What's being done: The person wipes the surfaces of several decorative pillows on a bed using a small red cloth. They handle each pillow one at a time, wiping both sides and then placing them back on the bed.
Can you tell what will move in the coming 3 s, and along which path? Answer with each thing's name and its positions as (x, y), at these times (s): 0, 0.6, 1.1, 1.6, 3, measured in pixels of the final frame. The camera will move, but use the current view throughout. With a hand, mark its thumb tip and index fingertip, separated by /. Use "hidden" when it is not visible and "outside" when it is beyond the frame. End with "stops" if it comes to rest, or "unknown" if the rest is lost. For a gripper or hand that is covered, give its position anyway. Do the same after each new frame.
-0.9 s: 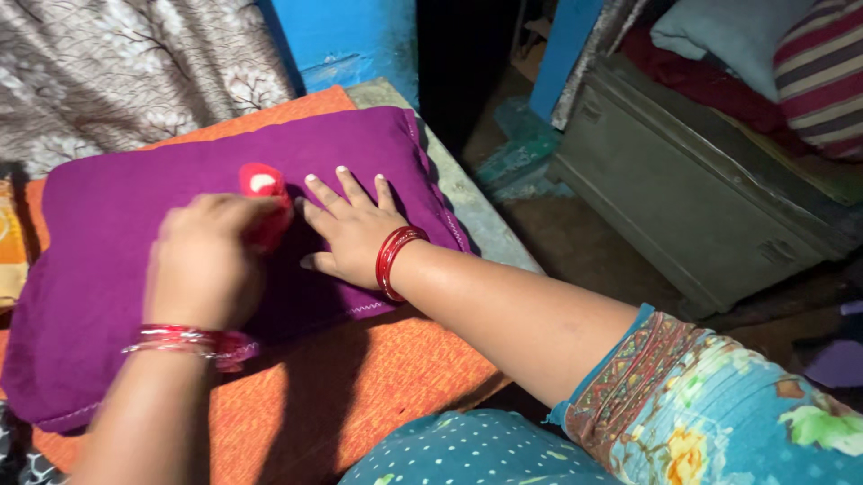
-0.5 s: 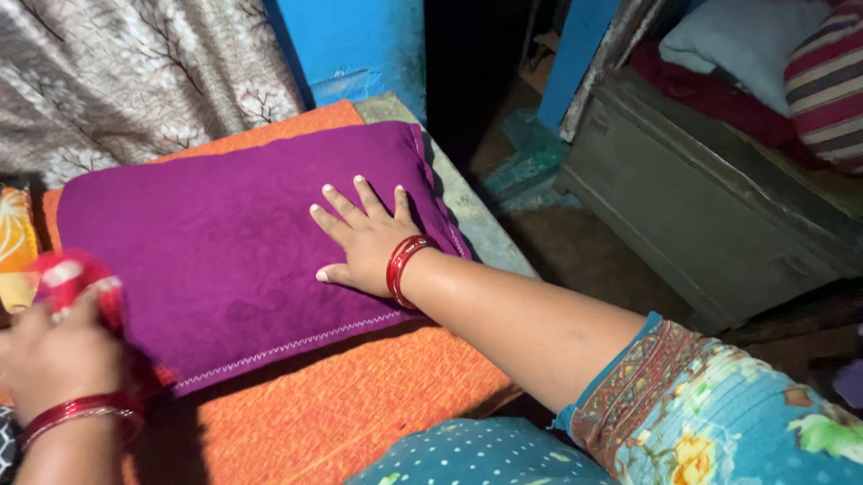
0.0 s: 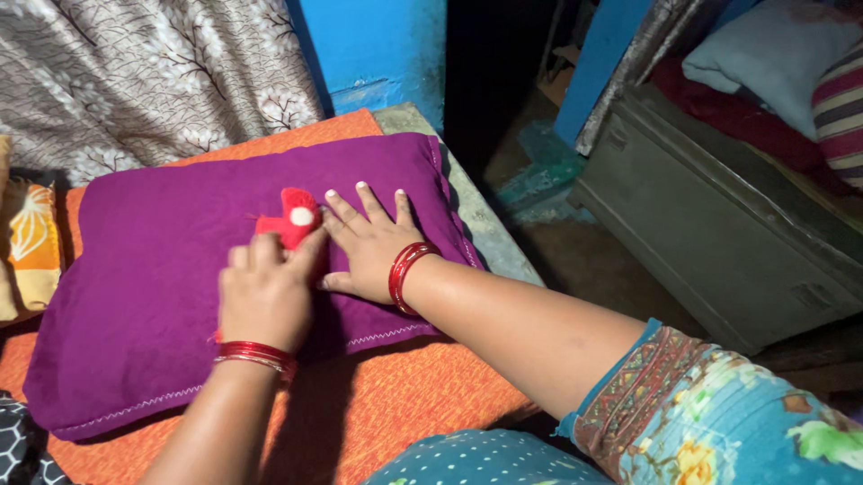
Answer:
small red cloth with white dots: (293, 226) (267, 201) (94, 282) (268, 265) (214, 217)
purple pillow: (249, 269) (249, 269) (249, 269) (216, 267) (234, 159)
left hand: (285, 266)/(310, 233) (246, 230)/(246, 206) (107, 274)/(95, 274) (244, 322)/(266, 278) (225, 214)/(177, 186)
right hand: (333, 285)/(333, 214) (314, 304)/(322, 225) (352, 358)/(293, 283) (313, 257)/(320, 248) (327, 192)/(276, 72)

